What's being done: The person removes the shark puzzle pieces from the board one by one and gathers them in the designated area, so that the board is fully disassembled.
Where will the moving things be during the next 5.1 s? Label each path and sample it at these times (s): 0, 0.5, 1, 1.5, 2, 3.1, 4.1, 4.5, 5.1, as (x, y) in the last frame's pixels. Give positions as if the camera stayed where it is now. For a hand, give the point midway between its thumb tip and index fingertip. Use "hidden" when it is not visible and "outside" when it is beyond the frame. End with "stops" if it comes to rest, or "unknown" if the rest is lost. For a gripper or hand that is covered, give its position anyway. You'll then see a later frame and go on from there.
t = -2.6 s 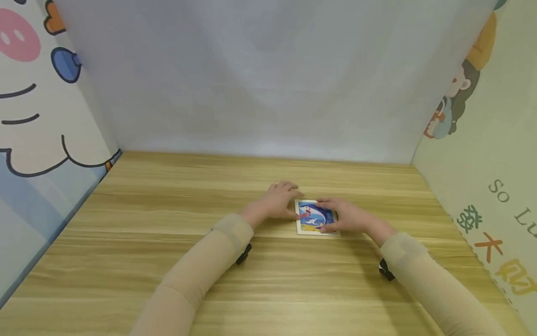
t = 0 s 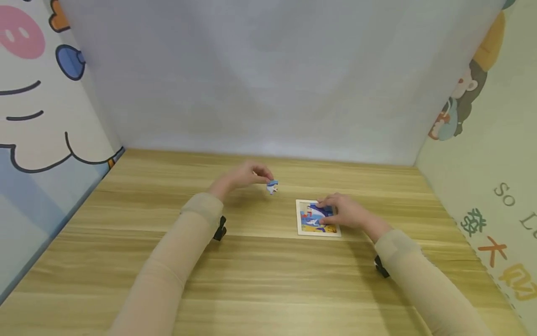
light blue and white corner puzzle piece: (273, 187) (249, 189) (240, 191) stops
left hand: (268, 181) (245, 183) (238, 185) (239, 184) (265, 183) (305, 206) (305, 207) (306, 206) (307, 202)

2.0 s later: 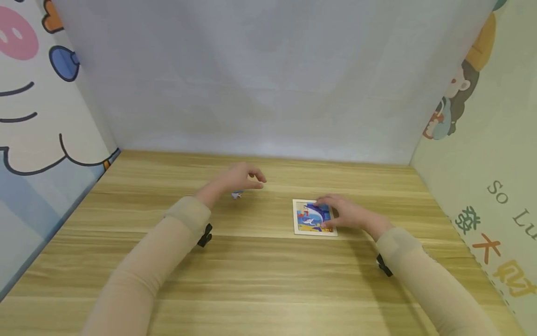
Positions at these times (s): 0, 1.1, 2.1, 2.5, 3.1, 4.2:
dark blue shark-back puzzle piece: (313, 207) (313, 207) (313, 207) (313, 206) (313, 205) (304, 190)
left hand: (261, 183) (302, 206) (302, 207) (303, 205) (304, 202) (294, 186)

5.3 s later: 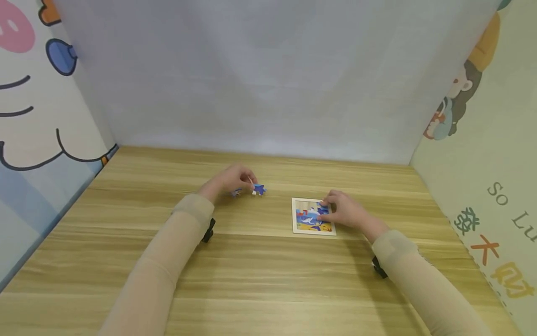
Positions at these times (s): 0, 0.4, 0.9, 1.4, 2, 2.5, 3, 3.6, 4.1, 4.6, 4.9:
left hand: (253, 186) (252, 189) (258, 185) (287, 185) (311, 204) (311, 210) (311, 209) (316, 200) (316, 200) (315, 197) (312, 191)

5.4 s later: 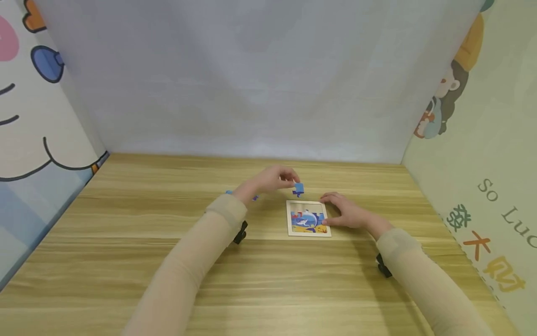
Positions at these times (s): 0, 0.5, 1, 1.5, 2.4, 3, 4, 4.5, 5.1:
sky blue corner puzzle piece: (299, 189) (279, 190) (268, 195) stops
red and blue puzzle piece: (297, 217) (297, 217) (297, 217) (297, 217) (297, 217) (296, 218) (295, 216) (281, 208) (249, 207)
left hand: (292, 182) (274, 184) (264, 190) (271, 188) (292, 217) (291, 219) (288, 210) (275, 203) (244, 202)
right hand: (314, 208) (314, 208) (314, 208) (314, 208) (314, 209) (303, 218) stops

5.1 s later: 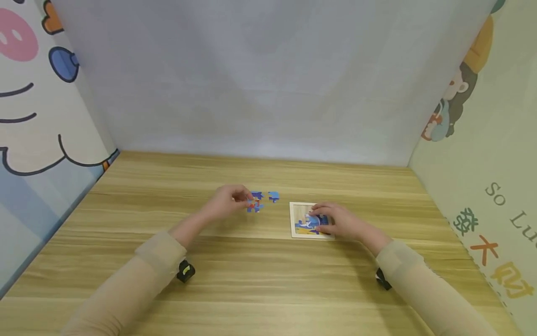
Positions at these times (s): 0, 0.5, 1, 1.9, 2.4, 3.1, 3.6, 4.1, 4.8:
red and blue puzzle piece: (254, 205) (234, 206) (233, 208) stops
left hand: (249, 201) (231, 201) (229, 202) (264, 195) (292, 201) (305, 214) (305, 214) (305, 211) (300, 202)

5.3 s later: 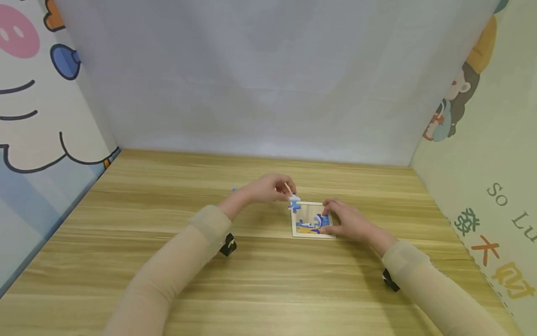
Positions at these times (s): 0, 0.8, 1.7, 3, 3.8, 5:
white and blue shark-belly puzzle piece: (294, 203) (261, 209) (253, 207) stops
left hand: (288, 195) (258, 200) (254, 195) (309, 207) (313, 217) (312, 206)

